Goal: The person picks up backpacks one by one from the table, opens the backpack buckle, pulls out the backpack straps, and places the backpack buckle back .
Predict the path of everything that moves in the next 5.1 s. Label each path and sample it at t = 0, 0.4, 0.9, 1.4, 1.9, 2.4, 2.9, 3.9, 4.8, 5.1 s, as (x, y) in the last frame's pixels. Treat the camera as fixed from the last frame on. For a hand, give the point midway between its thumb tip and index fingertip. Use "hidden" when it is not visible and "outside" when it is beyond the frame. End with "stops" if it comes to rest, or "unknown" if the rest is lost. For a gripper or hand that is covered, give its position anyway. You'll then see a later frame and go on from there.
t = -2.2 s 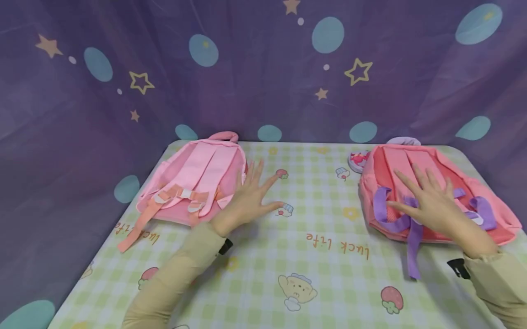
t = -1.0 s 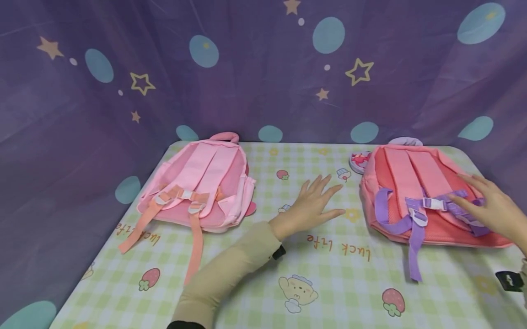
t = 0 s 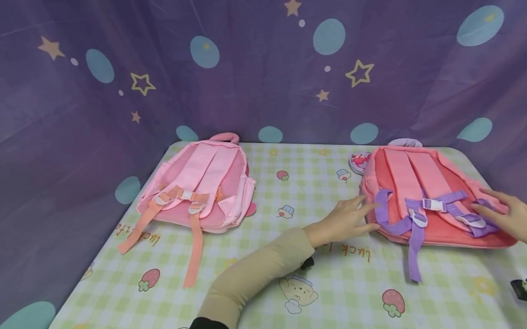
coral pink backpack with purple straps: (430, 196) (430, 195) (430, 195) (422, 195) (405, 196) (391, 196) (377, 195) (346, 194) (319, 194) (317, 194)
left hand: (373, 216) (382, 220) (385, 227) (376, 226) (360, 226) (344, 224) (331, 224) (299, 224) (273, 219) (270, 218)

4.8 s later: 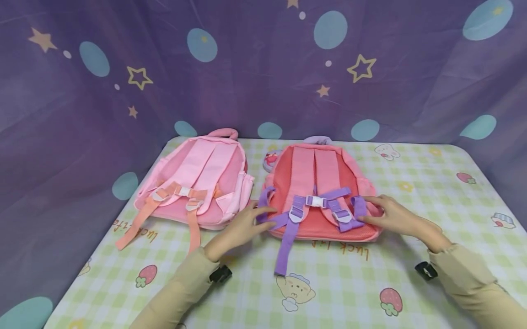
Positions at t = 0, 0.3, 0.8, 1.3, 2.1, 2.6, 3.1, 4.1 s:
left hand: (271, 217) (268, 217) (267, 204) (292, 201) (304, 201) (303, 200) (303, 201) (303, 197)
right hand: (354, 208) (354, 207) (358, 196) (336, 198) (319, 200) (314, 201) (311, 203) (309, 198)

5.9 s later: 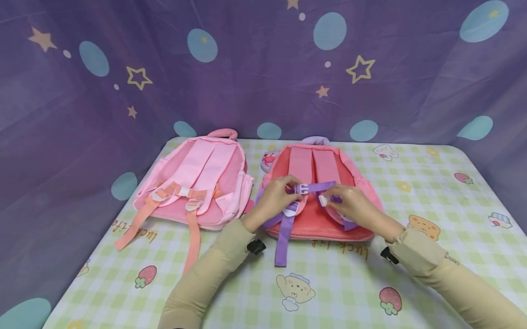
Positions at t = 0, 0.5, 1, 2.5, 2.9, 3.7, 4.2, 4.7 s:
right hand: (320, 201) (318, 206) (316, 205) (310, 186) stops

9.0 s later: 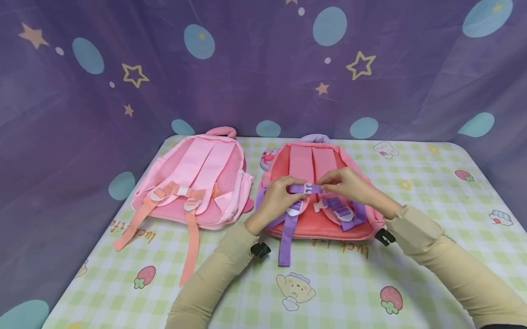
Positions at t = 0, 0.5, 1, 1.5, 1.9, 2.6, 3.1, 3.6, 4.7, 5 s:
left hand: (301, 189) (301, 189) (302, 188) (301, 189) (301, 189) (301, 190) (299, 193) (299, 195) (301, 200) (301, 202)

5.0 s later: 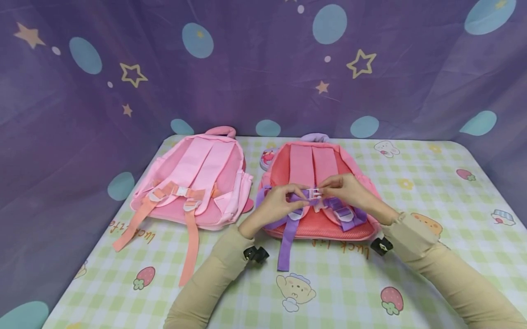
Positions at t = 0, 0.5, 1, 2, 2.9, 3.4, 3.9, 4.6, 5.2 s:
left hand: (301, 203) (304, 211) (307, 206) (304, 191) (305, 194) (306, 199) (307, 200) (305, 197) (313, 205)
right hand: (313, 190) (314, 192) (314, 194) (314, 196) (314, 201) (315, 204) (315, 204) (317, 208) (321, 210)

